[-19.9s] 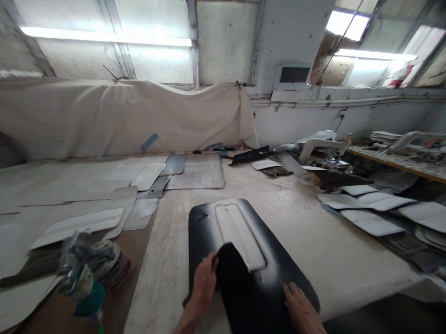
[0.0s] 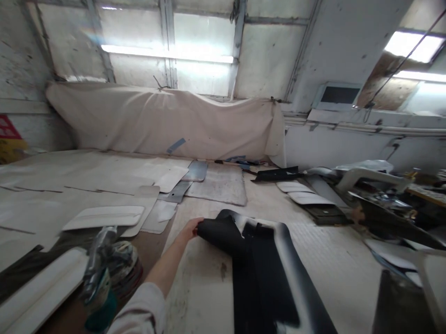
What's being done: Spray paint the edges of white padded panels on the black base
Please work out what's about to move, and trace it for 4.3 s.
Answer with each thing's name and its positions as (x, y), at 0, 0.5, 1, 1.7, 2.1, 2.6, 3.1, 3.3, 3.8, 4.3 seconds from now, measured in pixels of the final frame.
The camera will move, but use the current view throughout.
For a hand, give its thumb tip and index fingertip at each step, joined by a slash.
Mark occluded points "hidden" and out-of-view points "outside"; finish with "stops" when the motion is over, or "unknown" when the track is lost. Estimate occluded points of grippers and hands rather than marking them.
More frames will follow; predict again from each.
black masking sheet with cutout: (258, 269) (231, 179) (240, 181) (241, 178) (242, 178) (242, 182) (262, 279) (256, 285) (259, 286) (262, 289)
white padded panel with olive fabric: hidden hidden hidden (275, 259) (272, 263) (264, 259) (283, 269) (282, 271) (280, 273) (278, 271)
left hand: (205, 212)/(205, 215) (215, 159)/(213, 160) (231, 154)/(229, 158) (236, 159)/(234, 163) (236, 159)/(234, 162) (230, 160)/(229, 163) (239, 280)/(241, 282) (228, 323)/(235, 333) outside outside

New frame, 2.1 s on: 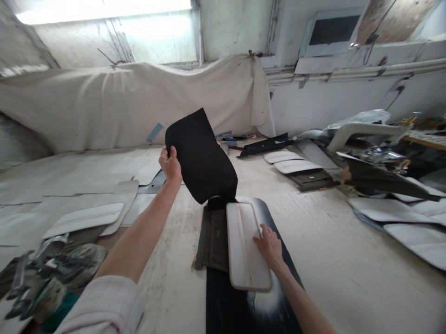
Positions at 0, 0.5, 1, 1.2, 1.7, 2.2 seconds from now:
black masking sheet with cutout: (203, 163) (203, 167) (219, 266) (219, 268) (224, 268) (227, 270)
white padded panel with olive fabric: (238, 244) (229, 242) (246, 250) (246, 251) (243, 253) (243, 252)
left hand: (174, 145)/(176, 149) (164, 148)/(167, 152) (167, 285)/(176, 283) (171, 319)/(177, 327) outside outside
right hand: (257, 238)/(259, 228) (241, 240)/(237, 234) (249, 241)/(247, 246) (246, 240)/(242, 243) (236, 243)/(234, 242) (239, 248)/(232, 243)

